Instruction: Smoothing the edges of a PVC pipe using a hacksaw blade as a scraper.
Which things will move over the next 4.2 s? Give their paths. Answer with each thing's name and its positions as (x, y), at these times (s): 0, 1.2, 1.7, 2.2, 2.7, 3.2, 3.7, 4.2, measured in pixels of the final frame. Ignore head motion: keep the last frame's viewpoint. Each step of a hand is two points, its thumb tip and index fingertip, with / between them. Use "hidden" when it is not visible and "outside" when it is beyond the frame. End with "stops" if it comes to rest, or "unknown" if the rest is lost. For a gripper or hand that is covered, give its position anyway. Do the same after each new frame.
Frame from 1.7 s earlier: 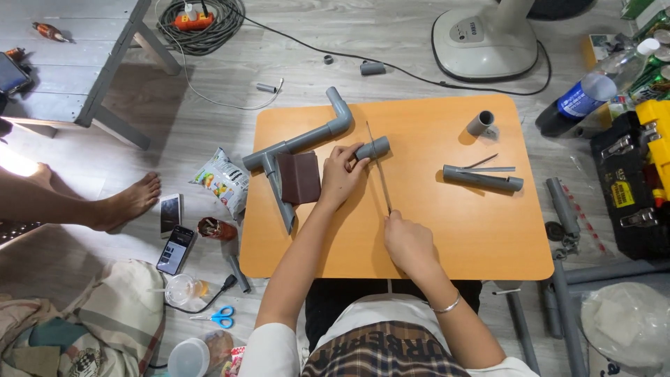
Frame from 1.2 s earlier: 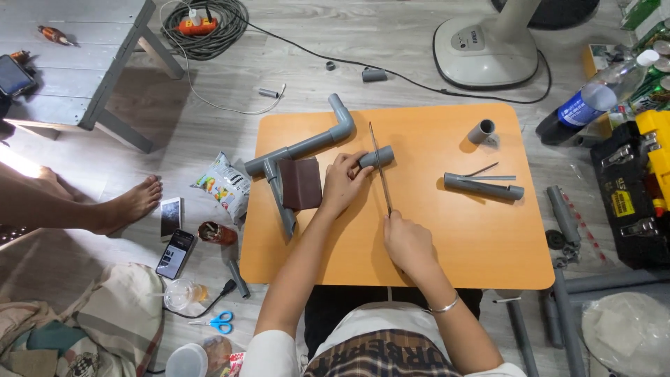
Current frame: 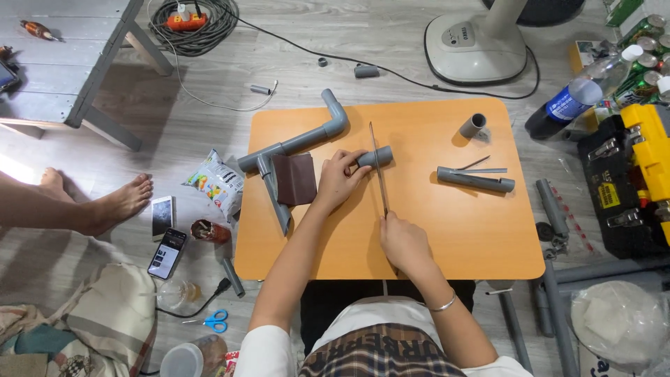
hacksaw blade with black handle: (382, 188) (217, 179) (381, 173) (388, 179) (379, 181) (388, 165) (386, 108) (228, 197)
short gray PVC pipe piece: (374, 157) (357, 148) (358, 150) (363, 148) (365, 151) stops
left hand: (370, 169)/(366, 152) (357, 159)/(348, 144) (358, 160)/(349, 146) (359, 159)/(352, 146) (363, 162)/(355, 147) (363, 164)/(356, 147) stops
right hand: (384, 217)/(389, 231) (246, 211)/(251, 230) (379, 198)/(378, 204) (388, 202)/(391, 214) (384, 206)/(390, 218) (390, 199)/(389, 209) (386, 159)/(373, 174) (254, 233)/(269, 244)

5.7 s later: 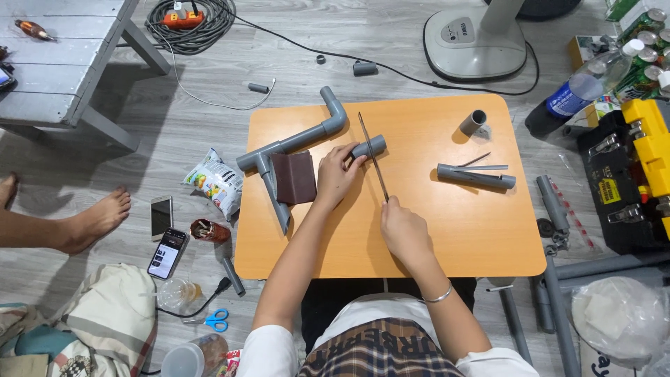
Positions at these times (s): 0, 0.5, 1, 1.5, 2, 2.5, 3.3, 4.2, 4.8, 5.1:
hacksaw blade with black handle: (381, 179) (376, 169) (377, 167) (387, 194) (375, 158) (381, 185) (383, 189) (377, 159) (387, 194) (387, 199)
right hand: (385, 205)/(390, 216) (381, 193)/(385, 204) (381, 189)/(386, 198) (393, 223)/(399, 235) (377, 181)/(382, 189) (387, 213)/(391, 222) (388, 213)/(394, 225) (380, 185)/(387, 200) (393, 233)/(394, 232) (397, 239)/(401, 224)

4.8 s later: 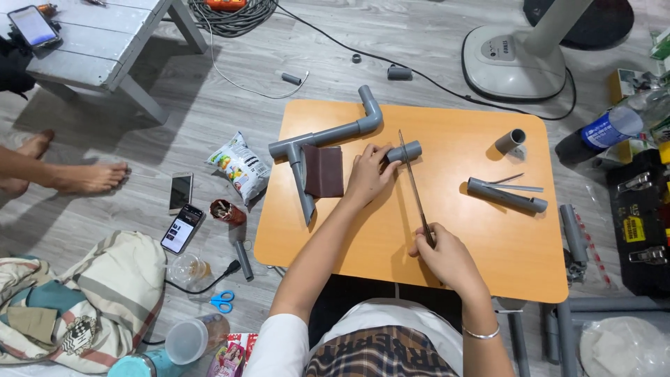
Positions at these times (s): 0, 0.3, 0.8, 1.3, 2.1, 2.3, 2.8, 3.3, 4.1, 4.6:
right hand: (420, 239)/(419, 238) (423, 246)/(427, 231) (429, 251)/(414, 250) (426, 248)/(412, 260) (416, 229)/(414, 251) (412, 228)/(410, 250) (413, 227)/(411, 249) (413, 218)/(411, 240) (417, 238)/(415, 264) (418, 241)/(427, 266)

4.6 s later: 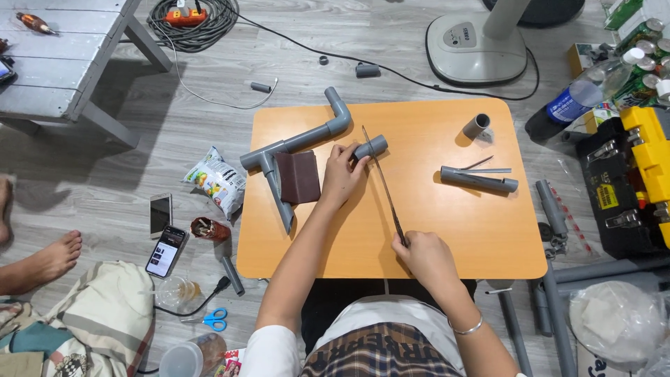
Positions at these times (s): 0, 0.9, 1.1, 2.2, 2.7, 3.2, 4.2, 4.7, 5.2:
hacksaw blade with black handle: (388, 197) (387, 187) (391, 193) (377, 154) (389, 192) (376, 149) (374, 142) (384, 186) (377, 153)
right hand: (397, 234)/(410, 257) (395, 224)/(404, 233) (400, 228)/(409, 238) (383, 184)/(390, 194) (403, 235)/(407, 242) (382, 181)/(390, 191) (378, 173)/(385, 185) (393, 223)/(402, 234) (380, 183)/(388, 193)

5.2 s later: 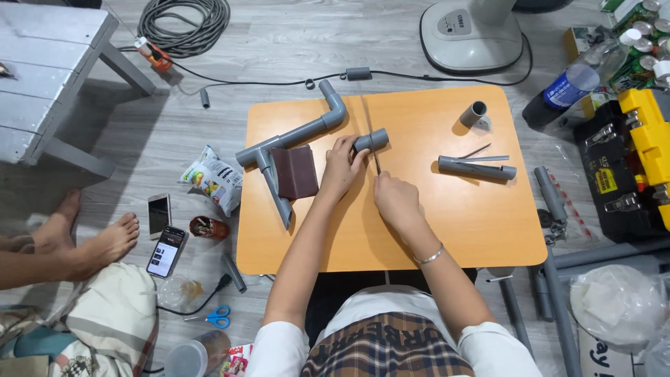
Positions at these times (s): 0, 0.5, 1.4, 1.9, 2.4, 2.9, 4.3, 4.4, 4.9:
hacksaw blade with black handle: (374, 149) (376, 153) (379, 170) (377, 156) (381, 183) (373, 143) (384, 178) stops
right hand: (377, 179)/(386, 189) (381, 189)/(391, 199) (387, 206)/(394, 216) (383, 188)/(392, 197) (388, 221)/(399, 232) (376, 172)/(384, 183) (387, 213)/(397, 225) (386, 215)/(399, 226) (392, 217)/(395, 227)

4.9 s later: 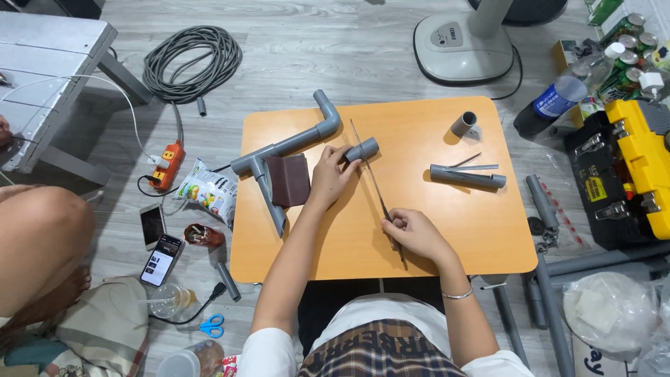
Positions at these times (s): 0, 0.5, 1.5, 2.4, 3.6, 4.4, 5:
hacksaw blade with black handle: (377, 188) (377, 189) (371, 176) (377, 192) (377, 191) (375, 188) (372, 174)
right hand: (383, 224)/(387, 234) (383, 222)/(386, 232) (377, 204)/(387, 212) (385, 224)/(395, 234) (383, 224)/(393, 237) (379, 221)/(388, 234) (377, 204)/(386, 218)

